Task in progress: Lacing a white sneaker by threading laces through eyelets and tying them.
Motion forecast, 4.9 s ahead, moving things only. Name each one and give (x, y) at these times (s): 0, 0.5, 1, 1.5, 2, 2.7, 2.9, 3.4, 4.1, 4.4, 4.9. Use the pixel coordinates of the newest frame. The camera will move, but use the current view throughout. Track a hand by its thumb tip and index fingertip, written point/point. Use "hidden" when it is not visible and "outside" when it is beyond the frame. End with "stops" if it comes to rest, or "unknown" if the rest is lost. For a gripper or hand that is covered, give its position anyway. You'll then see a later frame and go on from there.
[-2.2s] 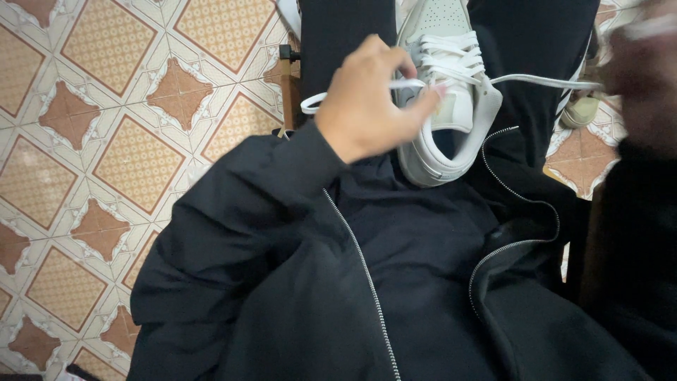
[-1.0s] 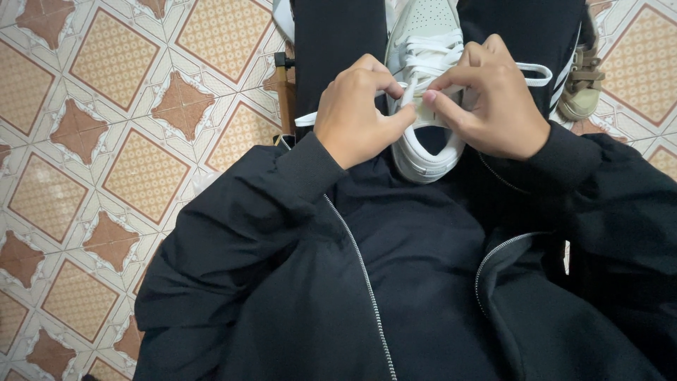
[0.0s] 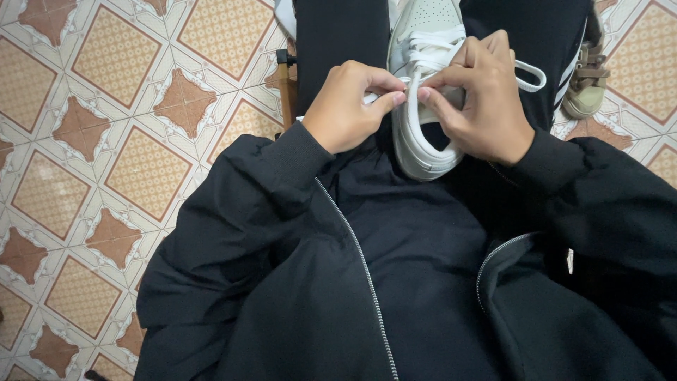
white shoelace: (423, 66) (424, 63) (424, 66) (420, 69) (412, 75) (407, 78) (404, 77) (401, 79) (410, 76) (422, 69) (428, 72)
left hand: (404, 96)/(409, 93) (403, 92)/(406, 91) (390, 90)/(386, 92) (408, 98)/(405, 90) (350, 83)/(348, 88) (266, 91)/(260, 96) (224, 96)/(224, 103) (170, 110)/(166, 116) (351, 98)/(352, 67) (409, 90)/(401, 84) (420, 85)/(414, 96)
right hand: (417, 92)/(422, 90) (419, 89)/(421, 91) (424, 85)/(432, 91) (424, 84)/(434, 85) (427, 80)/(441, 81) (427, 78)/(440, 82) (427, 78)/(441, 81) (428, 75)/(441, 76) (425, 91)/(431, 87) (429, 90)/(435, 94) (451, 74)/(445, 90)

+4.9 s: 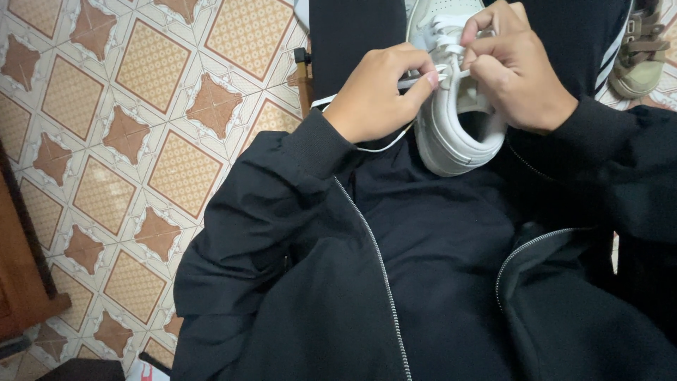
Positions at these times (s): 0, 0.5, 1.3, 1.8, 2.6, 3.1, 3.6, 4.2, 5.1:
white shoelace: (444, 61) (441, 61) (451, 58) (453, 59) (448, 60) (446, 58) (442, 55) (453, 54) (471, 37)
left hand: (435, 76)/(429, 87) (415, 80)/(399, 107) (408, 77)/(414, 103) (417, 80)/(396, 100) outside/(268, 18) unknown
right hand: (471, 61)/(465, 79) (464, 62)/(467, 82) (494, 19)/(483, 32) (511, 42)/(513, 52) (509, 27)/(521, 62) (502, 66)/(510, 58) (494, 84)/(515, 81) (505, 74)/(508, 73) (506, 75)/(509, 80)

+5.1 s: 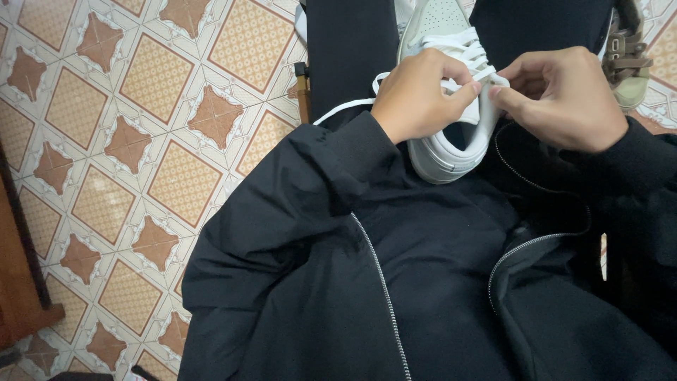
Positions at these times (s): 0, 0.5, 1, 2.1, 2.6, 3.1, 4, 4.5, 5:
white sneaker: (449, 87) (445, 88) (445, 87) (444, 89) (445, 89) (444, 88) (439, 90) stops
white shoelace: (459, 55) (457, 56) (455, 56) (454, 56) (454, 56) (455, 58) (450, 61) (443, 59) (425, 70)
left hand: (475, 85)/(469, 101) (478, 85)/(475, 96) (475, 90)/(474, 92) (473, 91)/(475, 99) (467, 90)/(469, 98) (479, 90)/(475, 96) (451, 90)/(449, 94) (427, 81)/(430, 86) (422, 101)/(422, 115)
right hand: (493, 90)/(496, 95) (492, 90)/(498, 95) (485, 93)/(495, 93) (478, 102)/(490, 94) (485, 97)/(495, 88) (481, 93)/(494, 90) (457, 117)/(473, 77) (435, 140)/(462, 70) (419, 165)/(431, 99)

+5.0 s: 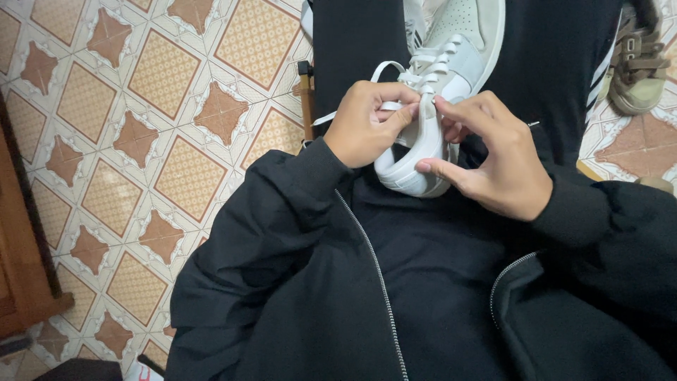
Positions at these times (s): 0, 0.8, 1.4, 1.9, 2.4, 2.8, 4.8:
white shoelace: (427, 72) (431, 63) (437, 62) (444, 64) (448, 64) (458, 63) (444, 76)
left hand: (423, 104)/(424, 117) (425, 100)/(425, 110) (433, 82)/(434, 97) (451, 78)/(431, 94) (441, 71)/(419, 92) (436, 67)/(416, 88) (404, 89)/(414, 62)
right hand: (419, 168)/(433, 102) (442, 83)/(444, 87) (488, 45)/(490, 55) (569, 3)/(558, 11) outside outside/(652, 4) unknown

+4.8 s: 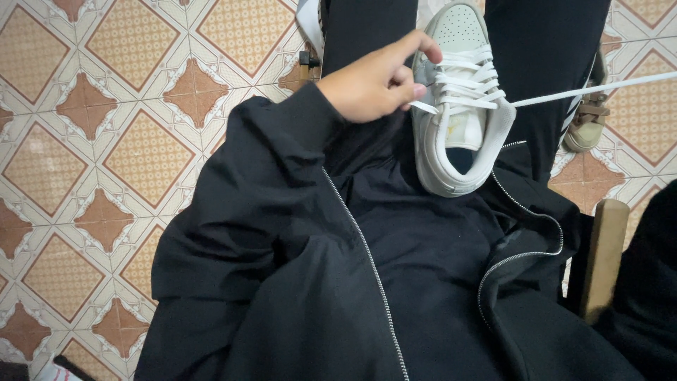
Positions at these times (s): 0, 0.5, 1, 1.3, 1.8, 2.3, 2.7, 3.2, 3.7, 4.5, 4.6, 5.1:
white shoelace: (465, 85) (469, 86) (464, 88) (462, 87) (461, 86) (469, 77) (452, 89) (465, 92) (462, 83) (462, 94) (460, 94) (468, 85)
left hand: (422, 92)/(435, 67) (392, 106)/(403, 83) (424, 132)/(416, 131) (432, 116)/(433, 114) (423, 102)/(431, 99) (453, 77)/(463, 72) (463, 108)/(493, 87) (476, 129)/(497, 105) (456, 68)/(471, 68) (482, 107)/(498, 94) (481, 107)/(497, 94) (472, 97)/(484, 79)

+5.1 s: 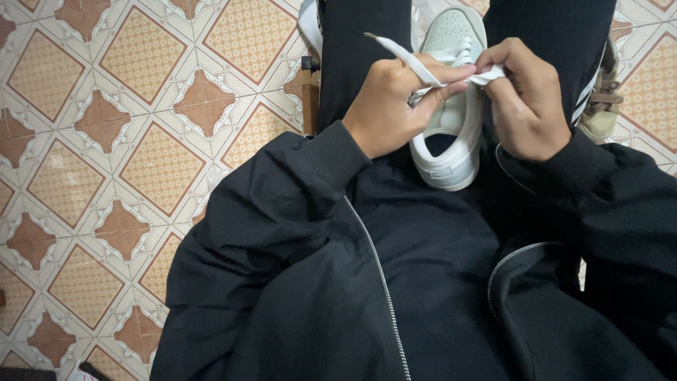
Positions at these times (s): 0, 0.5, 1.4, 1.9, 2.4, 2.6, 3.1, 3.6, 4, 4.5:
left hand: (463, 90)/(474, 71) (471, 93)/(482, 78) (415, 107)/(406, 118) (426, 105)/(419, 113) (421, 116)/(379, 137) (430, 111)/(380, 114) (410, 105)/(400, 112) (378, 97)/(398, 104) (433, 84)/(448, 70) (455, 93)/(463, 74)
right hand: (491, 74)/(479, 75) (508, 81)/(512, 76) (602, 60)/(607, 65) (612, 74)/(605, 82) (544, 85)/(539, 85) (528, 97)/(520, 84) (528, 92)/(527, 91) (545, 77)/(532, 85) (523, 62)/(510, 45) (489, 61)/(484, 45)

